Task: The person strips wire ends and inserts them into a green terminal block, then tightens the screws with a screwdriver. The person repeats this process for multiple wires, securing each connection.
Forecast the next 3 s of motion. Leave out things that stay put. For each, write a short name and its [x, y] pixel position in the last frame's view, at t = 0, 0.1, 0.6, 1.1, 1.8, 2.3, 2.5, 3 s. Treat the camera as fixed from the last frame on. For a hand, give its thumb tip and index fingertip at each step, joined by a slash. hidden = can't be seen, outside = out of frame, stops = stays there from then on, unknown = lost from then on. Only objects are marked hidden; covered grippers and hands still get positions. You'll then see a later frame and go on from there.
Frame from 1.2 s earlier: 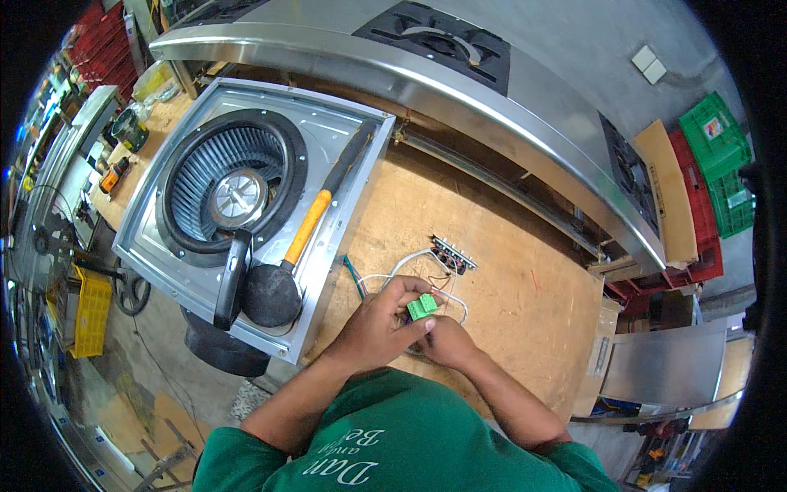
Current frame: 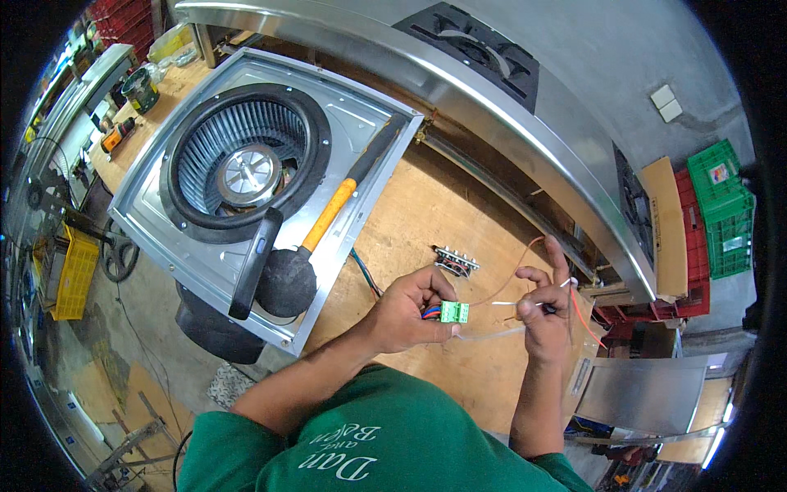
green terminal block: [454, 312] [448, 304] [429, 308] [433, 309] [441, 303] [439, 304] [440, 300] [424, 296]
grey cable with colored wires: [526, 322] [519, 330] [494, 348] [494, 352] [476, 348] [468, 347] [460, 345] [455, 346]
black and yellow screwdriver: [547, 309] [540, 312] [524, 324] [520, 326] [496, 326] [487, 316] [478, 310] [474, 310]
left hand: [457, 329]/[449, 300] [452, 324]/[442, 293] [431, 331]/[426, 295] [433, 333]/[431, 295] [438, 323]/[447, 293] [443, 321]/[437, 296] [444, 317]/[436, 293] [430, 314]/[422, 290]
right hand: [523, 304]/[530, 303] [500, 308]/[514, 307] [478, 320]/[498, 325] [475, 324]/[495, 321] [463, 315]/[471, 303] [457, 304]/[465, 298] [453, 296]/[458, 291] [441, 299]/[447, 293]

